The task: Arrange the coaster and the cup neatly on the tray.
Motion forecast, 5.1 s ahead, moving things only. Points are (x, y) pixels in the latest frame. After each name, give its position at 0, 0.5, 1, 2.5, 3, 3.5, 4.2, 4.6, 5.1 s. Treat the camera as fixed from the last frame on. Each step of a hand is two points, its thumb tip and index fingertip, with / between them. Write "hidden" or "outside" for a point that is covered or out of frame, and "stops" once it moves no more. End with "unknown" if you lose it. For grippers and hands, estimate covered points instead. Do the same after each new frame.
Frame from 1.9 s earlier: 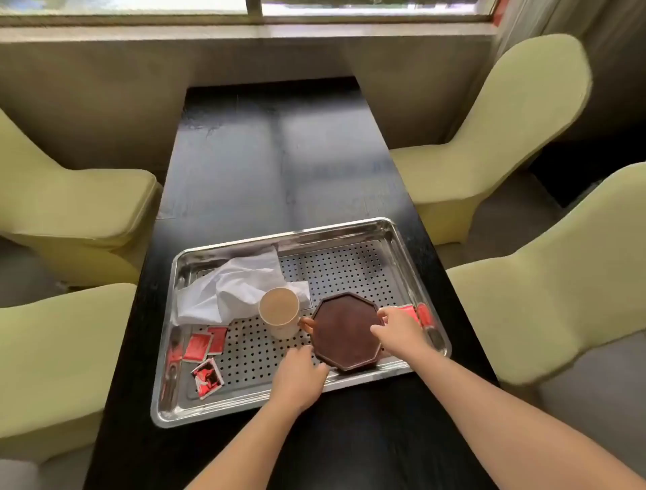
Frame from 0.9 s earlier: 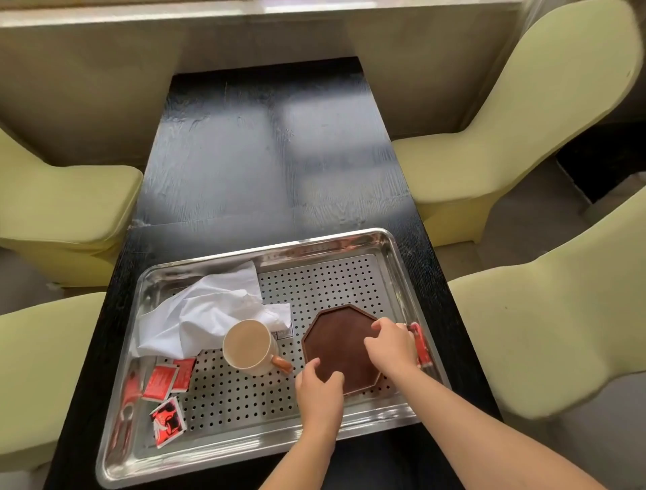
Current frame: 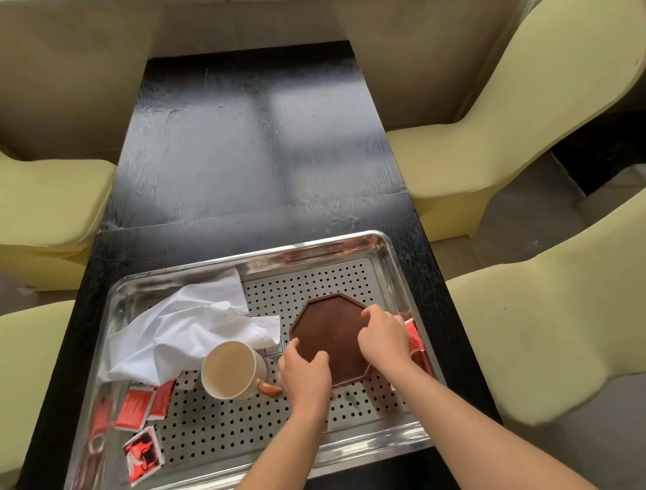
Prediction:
brown octagonal wooden coaster: (332, 338) (335, 306) (339, 304) (338, 309) stops
cream mug with brown handle: (234, 371) (234, 371) (234, 371) (244, 376) (329, 310) (343, 291) stops
left hand: (320, 355)/(297, 337) (325, 326)/(305, 307) (333, 349)/(309, 314) (250, 455)/(242, 429) (247, 458)/(242, 437) (248, 457)/(244, 434) (245, 458)/(243, 434) (246, 456)/(244, 430) (242, 445)/(235, 418)
right hand: (374, 326)/(366, 310) (379, 292)/(368, 277) (383, 328)/(376, 318) (267, 394)/(280, 406) (344, 341)/(349, 357) (351, 314)/(354, 328) (392, 354)/(388, 335) (382, 391)/(379, 357) (376, 389)/(372, 359)

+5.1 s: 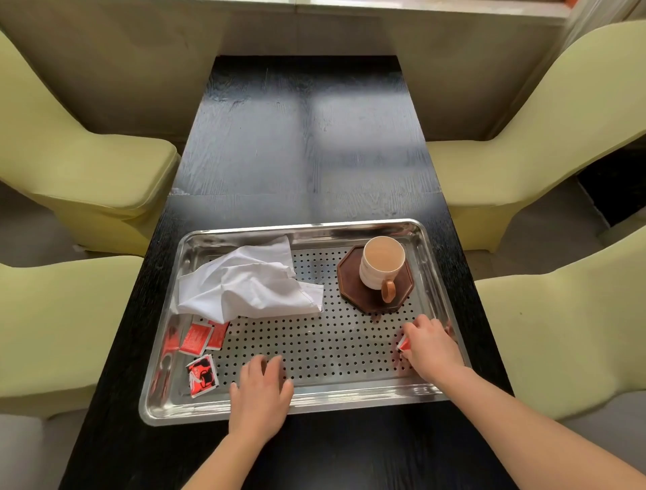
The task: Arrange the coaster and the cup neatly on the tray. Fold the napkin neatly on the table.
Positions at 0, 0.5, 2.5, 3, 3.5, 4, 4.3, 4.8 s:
white cloth napkin: (245, 284) (247, 282) (313, 472) (319, 480) (311, 483) stops
perforated steel tray: (304, 315) (304, 315) (304, 315) (304, 315) (304, 315) (309, 313) (309, 303) (310, 279)
left hand: (287, 376)/(281, 357) (258, 315)/(246, 295) (241, 488)/(242, 441) outside/(250, 458) (232, 441)/(216, 428) (216, 417)/(220, 420) (221, 402)/(222, 401) (234, 365)/(233, 363)
right hand: (403, 351)/(401, 326) (379, 350)/(381, 335) unknown

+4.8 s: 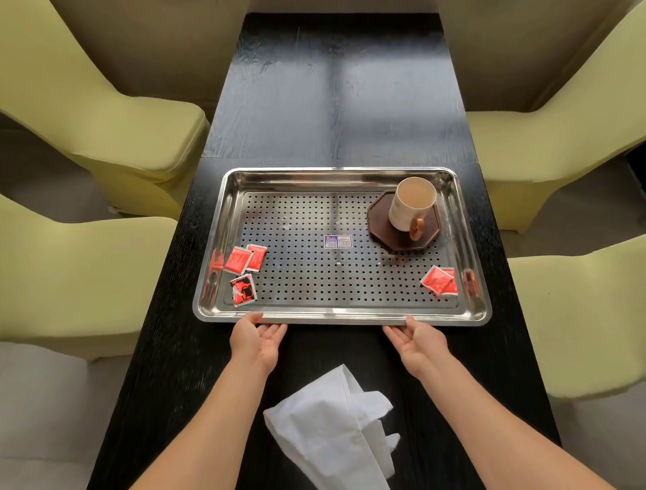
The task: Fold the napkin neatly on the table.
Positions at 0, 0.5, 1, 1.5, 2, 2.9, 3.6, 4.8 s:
white cloth napkin: (332, 426) (342, 443) (337, 406) (348, 405) (345, 413) (326, 418) (330, 425) (330, 445)
left hand: (266, 318)/(264, 317) (356, 389)/(335, 369) (264, 346)/(269, 348) (226, 365)/(236, 362) (200, 348)/(211, 350) (230, 469)/(208, 443) (206, 450)/(207, 458) (243, 370)/(237, 346)
right hand: (403, 320)/(399, 317) (374, 405)/(375, 407) (422, 364)/(420, 370) (481, 330)/(472, 334) (510, 337)/(507, 347) (405, 461)/(418, 479) (442, 472)/(446, 480) (443, 441)/(439, 419)

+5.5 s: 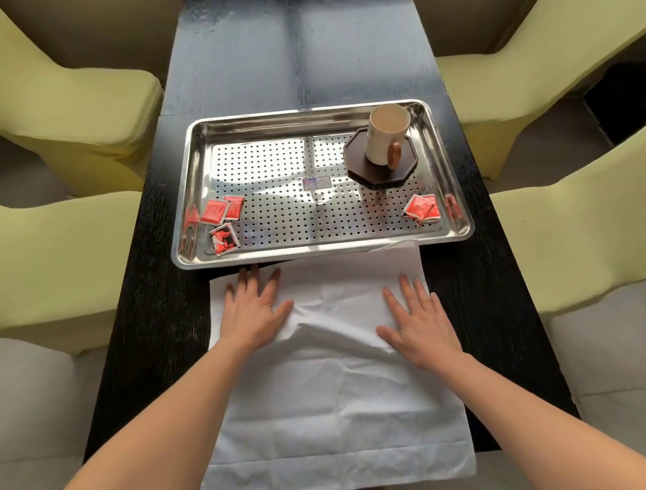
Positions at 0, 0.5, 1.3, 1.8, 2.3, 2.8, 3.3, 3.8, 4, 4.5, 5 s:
white cloth napkin: (335, 369) (332, 371) (324, 375) (326, 372) (326, 382) (326, 377) (332, 361) (328, 374) (332, 368) (342, 360) (315, 339)
left hand: (289, 298)/(275, 267) (260, 343)/(248, 313) (242, 426)/(222, 398) (230, 457)/(197, 442) (212, 474)/(207, 443) outside (231, 463)/(230, 472) (211, 437)/(210, 432) (216, 409)/(214, 402) (210, 398)/(207, 391) (203, 329)/(198, 318)
right hand: (379, 324)/(388, 284) (387, 347)/(387, 316) (418, 409)/(418, 392) (460, 448)/(452, 432) (468, 468)/(435, 438) (449, 430)/(447, 425) (472, 404)/(464, 402) (472, 381)/(470, 386) (460, 363)/(459, 367) (468, 334)/(468, 338) (434, 311)/(432, 314)

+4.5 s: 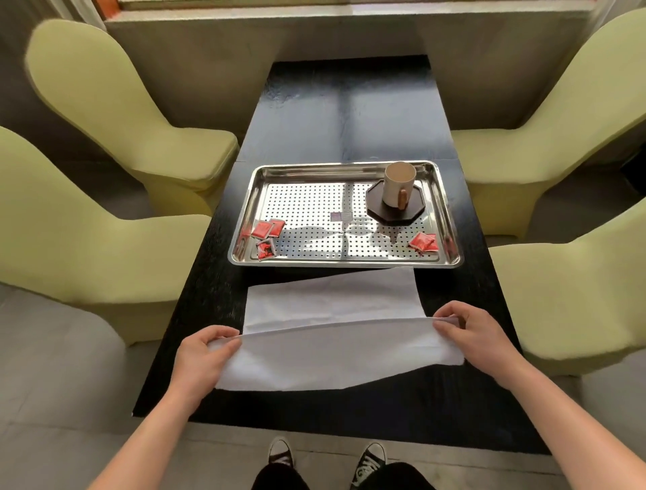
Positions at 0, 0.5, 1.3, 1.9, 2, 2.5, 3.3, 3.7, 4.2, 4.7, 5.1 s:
white cloth napkin: (336, 331) (320, 319) (323, 322) (333, 323) (334, 324) (332, 320) (329, 324) (330, 323) (333, 324) (352, 316) (351, 315)
left hand: (240, 341)/(240, 335) (242, 301)/(240, 293) (245, 280)/(239, 269) (254, 296)/(240, 289) (256, 296)/(242, 287) (306, 338)/(295, 310) (276, 337)/(262, 314) (276, 337)/(251, 314) (252, 337)/(247, 338) (316, 308)/(317, 306) (360, 329)/(360, 317)
right hand: (431, 323)/(430, 324) (410, 307)/(408, 308) (405, 280)/(406, 283) (408, 276)/(407, 279) (407, 277)/(408, 280) (329, 330)/(332, 307) (383, 357)/(391, 332) (389, 347)/(400, 328) (372, 342)/(381, 314) (367, 314)/(371, 313) (352, 294)/(353, 300)

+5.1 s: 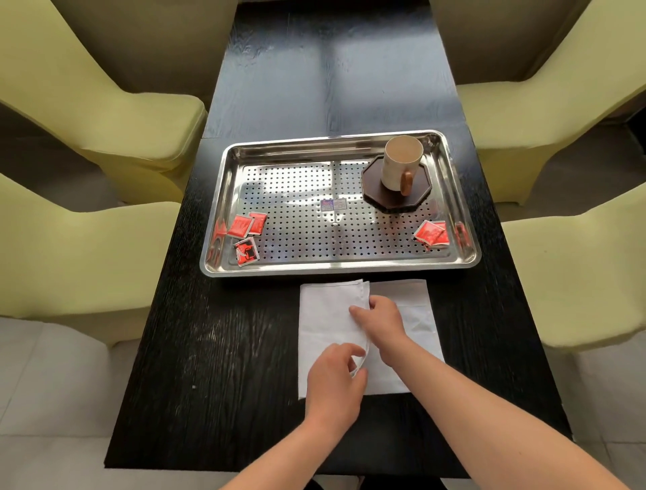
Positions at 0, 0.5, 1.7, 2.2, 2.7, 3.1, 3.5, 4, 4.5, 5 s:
white cloth napkin: (353, 335) (376, 331) (384, 336) (385, 338) (385, 357) (383, 338) (379, 329) (381, 323) (379, 328) (377, 328)
left hand: (366, 360)/(365, 343) (430, 355)/(430, 335) (350, 367)/(347, 350) (347, 364)/(340, 373) (331, 393)/(324, 371) (323, 365)/(335, 352) (329, 316)/(329, 316) (369, 343)/(363, 307) (369, 346)/(352, 310) (335, 339)/(313, 326)
right hand: (353, 309)/(354, 316) (407, 297)/(406, 302) (435, 363)/(450, 331) (438, 365)/(446, 366) (440, 392)/(445, 374) (443, 375)/(434, 354) (421, 313)/(423, 321) (372, 344)/(367, 309) (393, 337)/(410, 302) (420, 359)/(427, 332)

